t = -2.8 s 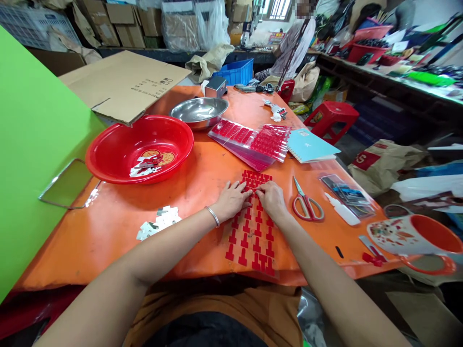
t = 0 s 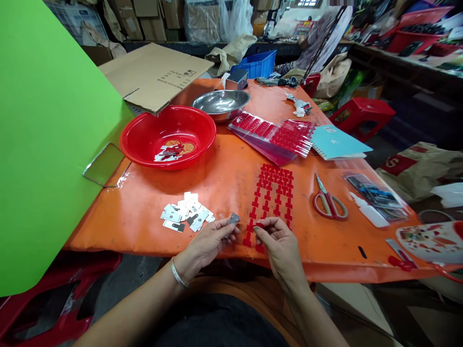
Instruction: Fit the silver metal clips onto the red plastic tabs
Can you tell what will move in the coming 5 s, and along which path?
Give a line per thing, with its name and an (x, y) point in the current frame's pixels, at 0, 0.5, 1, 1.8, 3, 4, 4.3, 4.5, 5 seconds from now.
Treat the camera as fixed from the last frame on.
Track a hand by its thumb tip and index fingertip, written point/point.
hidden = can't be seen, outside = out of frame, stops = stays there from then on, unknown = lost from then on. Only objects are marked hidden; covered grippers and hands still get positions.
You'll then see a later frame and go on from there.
silver metal clip: (233, 221) (239, 225) (241, 226) (241, 225) (245, 228) (219, 180) hidden hidden hidden
red plastic tab: (256, 225) (245, 227) (244, 230) (244, 228) (248, 228) (223, 181) hidden hidden hidden
left hand: (239, 224)/(239, 226) (246, 232)/(242, 222) (248, 235)/(249, 224) (250, 231)/(248, 223) (252, 230)/(253, 226) (216, 186)/(223, 178) (173, 149)/(180, 141) (182, 153)/(184, 150) (204, 220)/(205, 215)
right hand: (255, 226)/(263, 225) (247, 226)/(253, 227) (245, 226)/(250, 228) (243, 226)/(249, 227) (253, 222)/(254, 225) (263, 219)/(257, 218) (260, 224)/(256, 225) (250, 225)/(247, 225) (230, 232)/(226, 233)

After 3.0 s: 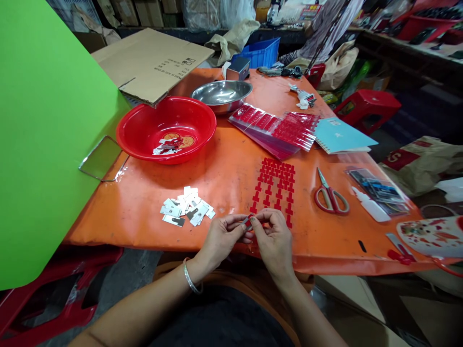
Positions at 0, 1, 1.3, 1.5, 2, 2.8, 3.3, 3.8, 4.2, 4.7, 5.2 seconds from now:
silver metal clip: (246, 223) (219, 175) hidden hidden hidden hidden hidden hidden hidden hidden hidden
red plastic tab: (248, 223) (223, 175) hidden hidden hidden hidden hidden hidden hidden hidden hidden
silver metal clip: hidden hidden hidden hidden (205, 211) (234, 229) (234, 218) (240, 209) (256, 176) (255, 172) (251, 208)
red plastic tab: hidden hidden hidden hidden hidden hidden hidden hidden (266, 176) (277, 175) (255, 211)
left hand: (253, 225)/(254, 220) (216, 180)/(223, 172) (171, 142)/(179, 134) (180, 147)/(182, 143) (204, 214)/(205, 209) (232, 233)/(234, 223) (240, 215)/(233, 216) (248, 206)/(242, 206) (257, 175)/(258, 172) (259, 173)/(258, 168) (260, 216)/(257, 208)
right hand: (254, 217)/(255, 220) (264, 214)/(257, 212) (261, 219)/(256, 219) (250, 220)/(247, 219) (231, 227)/(226, 228) (237, 220)/(234, 220) (276, 189)/(274, 190) (269, 176)/(266, 177) (268, 175)/(264, 176) (277, 172)/(277, 172) (255, 206)/(261, 206)

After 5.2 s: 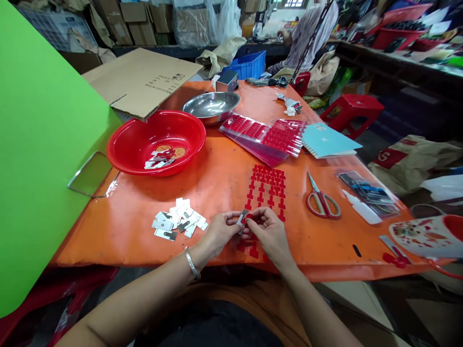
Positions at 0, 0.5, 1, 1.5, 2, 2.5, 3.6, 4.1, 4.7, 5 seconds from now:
silver metal clip: (242, 218) (238, 227) (238, 226) (238, 226) (239, 229) (239, 228) hidden hidden hidden hidden
red plastic tab: (246, 221) (241, 231) (240, 229) (241, 226) (241, 223) (241, 222) hidden hidden hidden hidden
silver metal clip: hidden hidden hidden hidden hidden hidden (201, 224) (190, 214) (205, 214) (223, 226)
left hand: (251, 226)/(249, 217) (249, 234)/(246, 226) (249, 234)/(246, 226) (247, 229)/(246, 225) (247, 229)/(246, 225) (246, 229)/(247, 224) (151, 155)/(156, 149) (177, 192)/(176, 185) (207, 218)/(209, 220) (217, 231)/(220, 234)
right hand: (245, 216)/(252, 216) (241, 226)/(246, 226) (240, 225)/(246, 226) (244, 226)/(245, 226) (245, 220)/(245, 223) (243, 218)/(250, 217) (207, 222)/(201, 225) (199, 217)/(197, 220) (218, 217)/(215, 210) (232, 229)/(224, 219)

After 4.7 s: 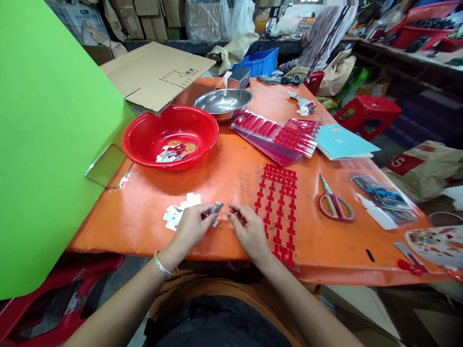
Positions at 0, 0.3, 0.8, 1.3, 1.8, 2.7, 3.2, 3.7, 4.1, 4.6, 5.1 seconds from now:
silver metal clip: (216, 209) (233, 222) (232, 225) (249, 203) (278, 182) (277, 179) (267, 200) (263, 203) (263, 204) (265, 204) (269, 207)
red plastic tab: hidden hidden hidden hidden (289, 185) (307, 184) (273, 201) (267, 206) (267, 207) (268, 205) (271, 201)
left hand: (219, 213)/(221, 216) (227, 226)/(230, 230) (225, 225)/(229, 230) (250, 207)/(249, 211) (281, 182)/(283, 181) (279, 181)/(281, 178) (277, 207)/(274, 199) (275, 210)/(273, 203) (276, 212)/(273, 204) (270, 206)/(269, 203) (279, 206)/(275, 204)
right hand: (230, 213)/(227, 206) (243, 225)/(235, 215) (240, 233)/(234, 219) (294, 189)/(290, 190) (291, 187)/(288, 187) (303, 184)/(307, 185) (272, 200)/(277, 199) (268, 204)/(273, 203) (267, 204)/(272, 204) (270, 205)/(269, 206) (277, 198)/(276, 203)

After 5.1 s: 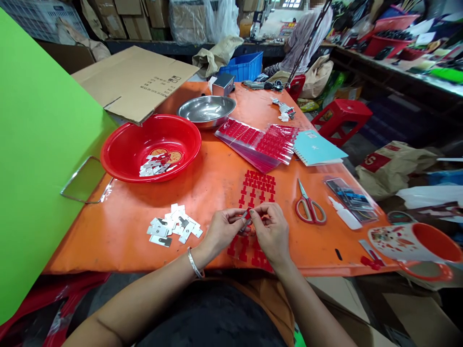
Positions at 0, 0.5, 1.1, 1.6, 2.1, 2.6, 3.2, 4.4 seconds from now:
silver metal clip: (247, 218) (249, 219) (230, 201) hidden hidden hidden hidden hidden
red plastic tab: (249, 212) (251, 213) (234, 199) hidden hidden hidden hidden hidden
silver metal clip: hidden hidden hidden hidden (181, 216) (203, 194) (243, 176) (233, 207)
red plastic tab: hidden hidden hidden hidden hidden hidden (252, 179) (236, 210)
left hand: (254, 218)/(253, 214) (257, 220)/(257, 216) (229, 205)/(235, 200) (157, 166)/(158, 160) (178, 218)/(183, 217) (204, 198)/(203, 197) (246, 178)/(246, 174) (242, 215)/(242, 205)
right hand: (254, 209)/(253, 214) (254, 210)/(260, 209) (243, 215)/(241, 211) (216, 232)/(212, 236) (256, 190)/(253, 190) (253, 180)/(250, 180) (252, 181)/(250, 181) (239, 206)/(242, 205)

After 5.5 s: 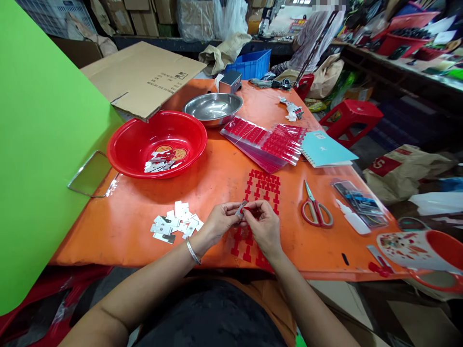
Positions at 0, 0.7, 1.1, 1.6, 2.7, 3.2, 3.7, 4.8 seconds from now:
silver metal clip: hidden hidden hidden hidden (195, 223) (218, 214) (239, 208) (254, 179)
left hand: (253, 216)/(251, 207) (248, 209)/(251, 206) (249, 210)/(252, 207) (246, 213)/(251, 211) (184, 195)/(188, 193) (219, 207)/(217, 202) (245, 207)/(241, 207) (255, 181)/(256, 176)
right hand: (245, 209)/(247, 208) (250, 202)/(250, 204) (249, 203)/(249, 205) (244, 205)/(242, 207) (193, 226)/(193, 225) (229, 225)/(221, 223) (247, 209)/(247, 212) (267, 181)/(263, 182)

